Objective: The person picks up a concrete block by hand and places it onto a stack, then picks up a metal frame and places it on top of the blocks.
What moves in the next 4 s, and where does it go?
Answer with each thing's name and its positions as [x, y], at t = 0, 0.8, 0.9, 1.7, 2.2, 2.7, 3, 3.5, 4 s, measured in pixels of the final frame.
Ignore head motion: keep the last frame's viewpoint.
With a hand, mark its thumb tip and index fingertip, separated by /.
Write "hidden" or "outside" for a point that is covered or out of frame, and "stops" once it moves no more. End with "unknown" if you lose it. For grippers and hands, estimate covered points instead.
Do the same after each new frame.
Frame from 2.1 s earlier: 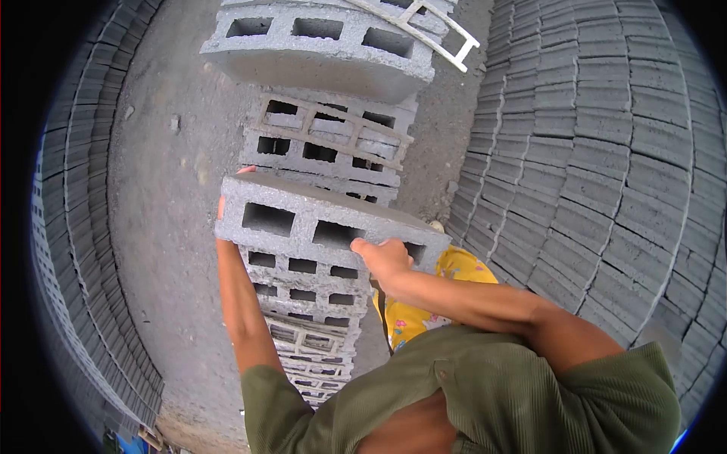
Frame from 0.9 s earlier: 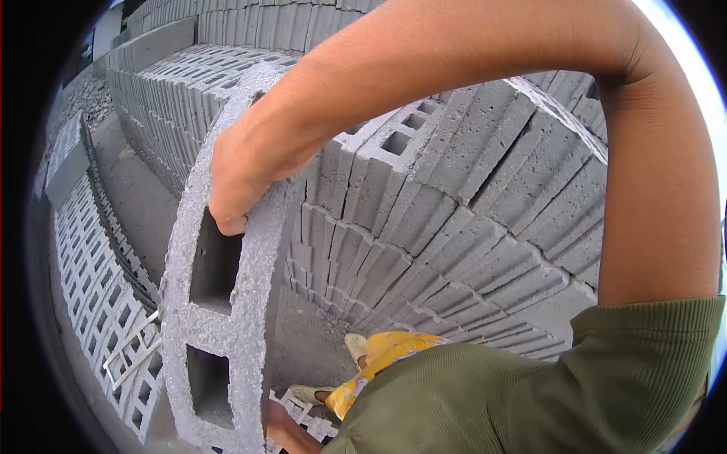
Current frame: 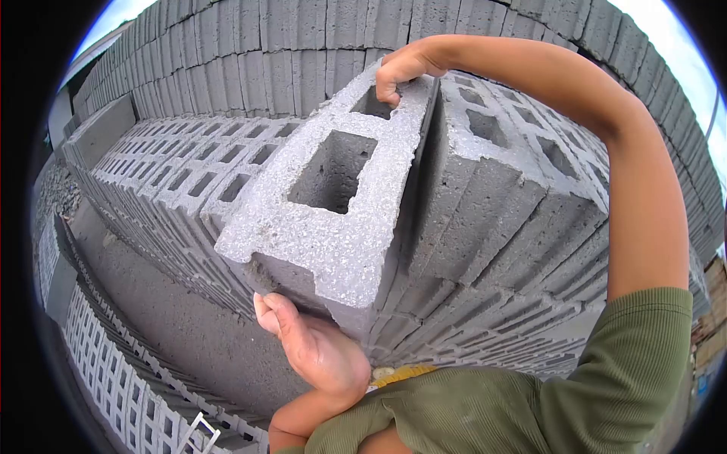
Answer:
gray hollow concrete block: [335, 193] [378, 152] [384, 136] [374, 154] [387, 139] [388, 135] [391, 140] [402, 148] [404, 139]
left hand: [270, 303]/[263, 278] [344, 269]/[323, 264] [357, 249]/[332, 245] [341, 228]/[318, 231] [369, 196]/[343, 192] [373, 202]/[349, 187] [370, 208]/[339, 191] [375, 200]/[343, 172] [374, 199]/[338, 172]
right hand: [394, 103]/[398, 103] [395, 101]/[406, 97] [402, 92]/[411, 88] [404, 100]/[405, 85] [404, 88]/[410, 73] [401, 90]/[410, 77] [404, 88]/[411, 81] [404, 85]/[415, 71] [408, 76]/[423, 56]

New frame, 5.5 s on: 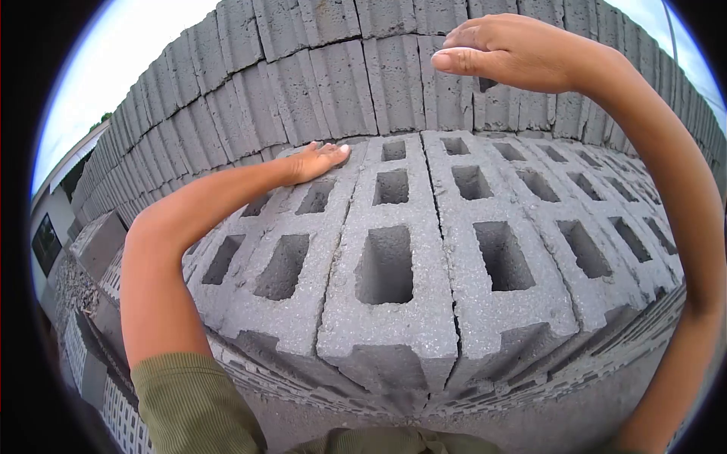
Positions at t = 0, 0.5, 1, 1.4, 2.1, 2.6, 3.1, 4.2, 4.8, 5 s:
gray hollow concrete block: [231, 236] [231, 236] [231, 236] [260, 263] [252, 264] [258, 269] [260, 272] [242, 273] [244, 316] [244, 316]
left hand: [351, 151]/[342, 149] [328, 146]/[313, 140] [158, 286]/[154, 213] [251, 358]/[246, 335] [245, 353]/[239, 322] [251, 356]/[245, 317] [253, 357]/[245, 316] [249, 356]/[245, 334] [201, 394]/[207, 381] outside
right hand: [427, 70]/[459, 59] [473, 122]/[483, 81] [286, 177]/[316, 138] [273, 211]/[286, 181] [271, 211]/[286, 190] [241, 196]/[265, 173] [247, 390]/[282, 369] [233, 402]/[234, 379] outside/[251, 441] outside

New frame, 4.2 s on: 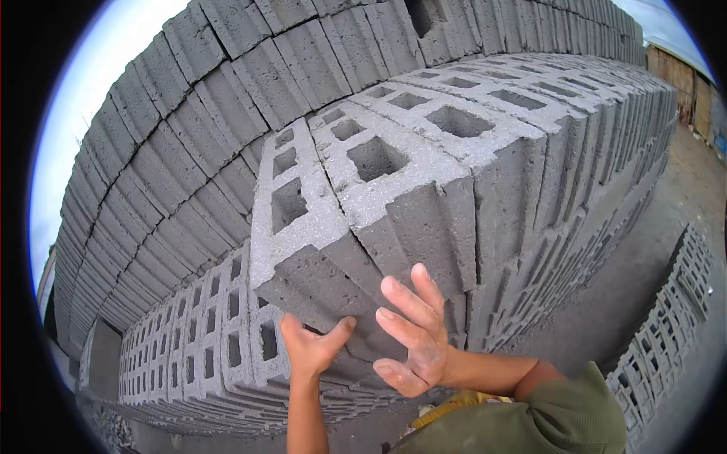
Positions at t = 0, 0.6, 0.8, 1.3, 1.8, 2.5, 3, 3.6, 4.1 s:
gray hollow concrete block: [301, 227] [321, 275] [321, 275] hidden hidden hidden hidden hidden hidden
left hand: [349, 318]/[330, 299] [306, 421]/[300, 403] outside outside outside outside outside outside outside
right hand: [381, 361]/[380, 308] [426, 433]/[398, 432] [439, 447]/[422, 447] outside outside outside outside outside outside

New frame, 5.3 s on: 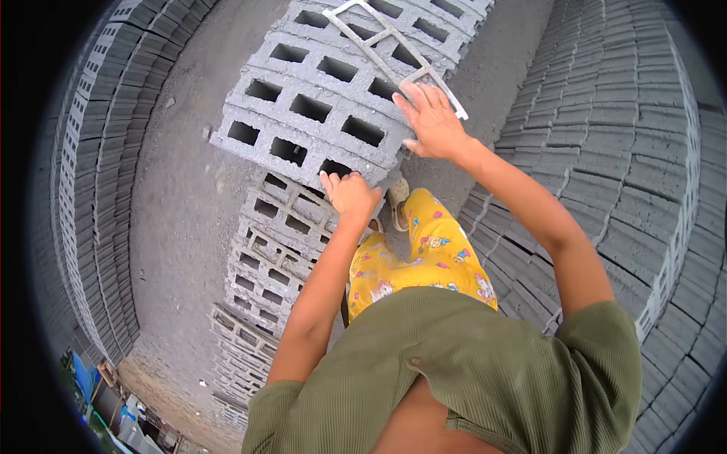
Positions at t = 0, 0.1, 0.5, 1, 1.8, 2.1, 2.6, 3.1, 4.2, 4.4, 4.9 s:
gray hollow concrete block: [290, 152] [290, 152] [288, 153] [258, 158] [293, 169] [294, 174] [294, 170] [299, 179] stops
gray hollow concrete block: [311, 109] [311, 109] [312, 112] [285, 117] [327, 122] stops
white ladder-shaped metal frame: [394, 54] [391, 55] [391, 55] [391, 55] [391, 55] [391, 55] [401, 50] [506, 149] [375, 175] [376, 176] [318, 170]
cement-coated ladder-shaped metal frame: [293, 204] [293, 204] [293, 204] [293, 204] [293, 204] [293, 204] [293, 204] [293, 204] [286, 268] [282, 280] [251, 346]
cement-coated ladder-shaped metal frame: [278, 254] [278, 254] [278, 254] [278, 254] [278, 254] [278, 254] [278, 254] [278, 254] [295, 273] [289, 282] [257, 347]
left hand: [377, 189]/[356, 185] [375, 188]/[357, 185] [364, 189]/[360, 191] [322, 209]/[313, 208] [365, 220]/[359, 216] [363, 223]/[355, 220] [364, 222]/[358, 221] [362, 229]/[344, 217] [290, 268]/[285, 278] [285, 274]/[284, 281] [245, 348]/[250, 355]
right hand: [408, 142]/[401, 98] [394, 148]/[377, 131] [397, 149]/[388, 144] [367, 155]/[358, 152] [398, 157]/[396, 155] [417, 106]/[410, 57] [446, 138]/[461, 87] [501, 286]/[506, 212] [411, 288]/[423, 234] [407, 289]/[417, 233] [364, 293]/[373, 232]

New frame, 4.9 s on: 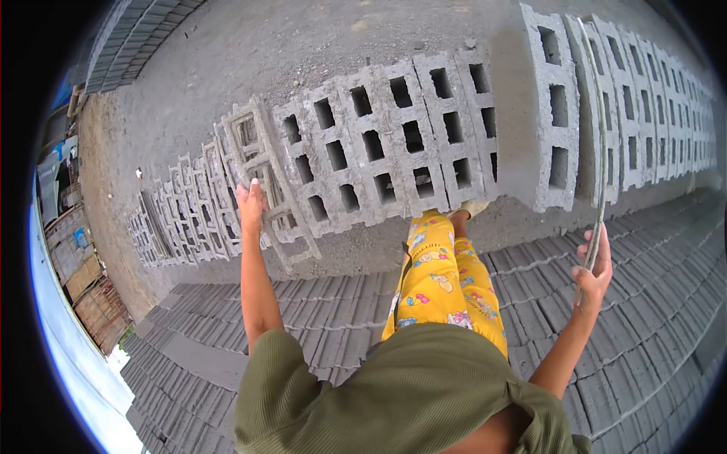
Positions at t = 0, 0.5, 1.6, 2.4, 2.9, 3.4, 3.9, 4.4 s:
gray hollow concrete block: [543, 110] [543, 110] [543, 107] [537, 156] [514, 150] [525, 156] [530, 155] [524, 150]
white ladder-shaped metal frame: [599, 142] [613, 156] [627, 278] [544, 262] [531, 259] [550, 244] [530, 234] [540, 251]
cement-coated ladder-shaped metal frame: [273, 182] [226, 191] hidden hidden hidden hidden hidden hidden
cement-coated ladder-shaped metal frame: [277, 191] [234, 194] hidden hidden hidden hidden hidden hidden
left hand: [255, 178]/[251, 190] [411, 142]/[396, 144] [551, 214]/[543, 198] [542, 246]/[536, 232] [521, 242]/[528, 208] [543, 246]/[550, 224] [548, 247]/[554, 224] [544, 241]/[551, 218]
right hand: [578, 270]/[597, 228] [574, 284]/[594, 240] [585, 326]/[595, 311] [507, 304]/[519, 290] [504, 311]/[496, 307] [516, 305]/[505, 298] [506, 285]/[495, 284] [502, 306]/[492, 305]

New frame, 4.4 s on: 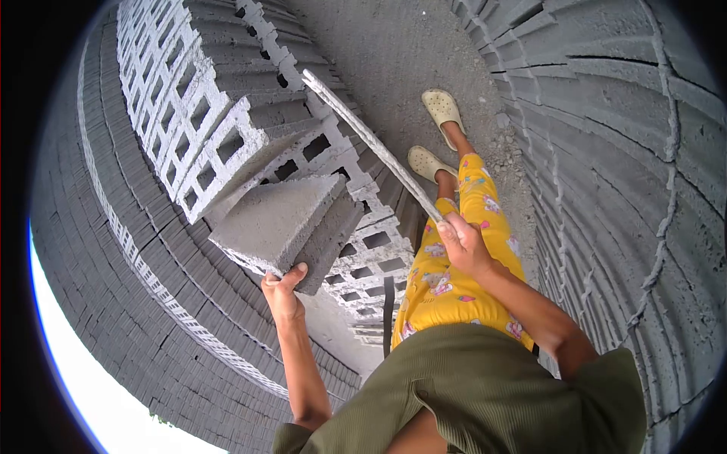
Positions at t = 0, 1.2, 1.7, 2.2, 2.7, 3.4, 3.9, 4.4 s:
gray hollow concrete block: [284, 230] [284, 222] [280, 222] [251, 248] [299, 212] [301, 223] [263, 281] outside
white ladder-shaped metal frame: [373, 144] [372, 81] [228, 87] stops
left hand: [304, 269]/[291, 251] [342, 235]/[331, 248] [366, 226]/[349, 237] [296, 272]/[299, 265] [235, 230]/[245, 210] [249, 268]/[251, 253] [266, 326]/[263, 302] [249, 266]/[266, 206]
right hand: [440, 226]/[445, 231] [442, 181]/[447, 191] [214, 114]/[225, 102] [271, 263]/[276, 239] [275, 253]/[318, 244] [303, 238]/[333, 235] [245, 389]/[279, 385] unknown

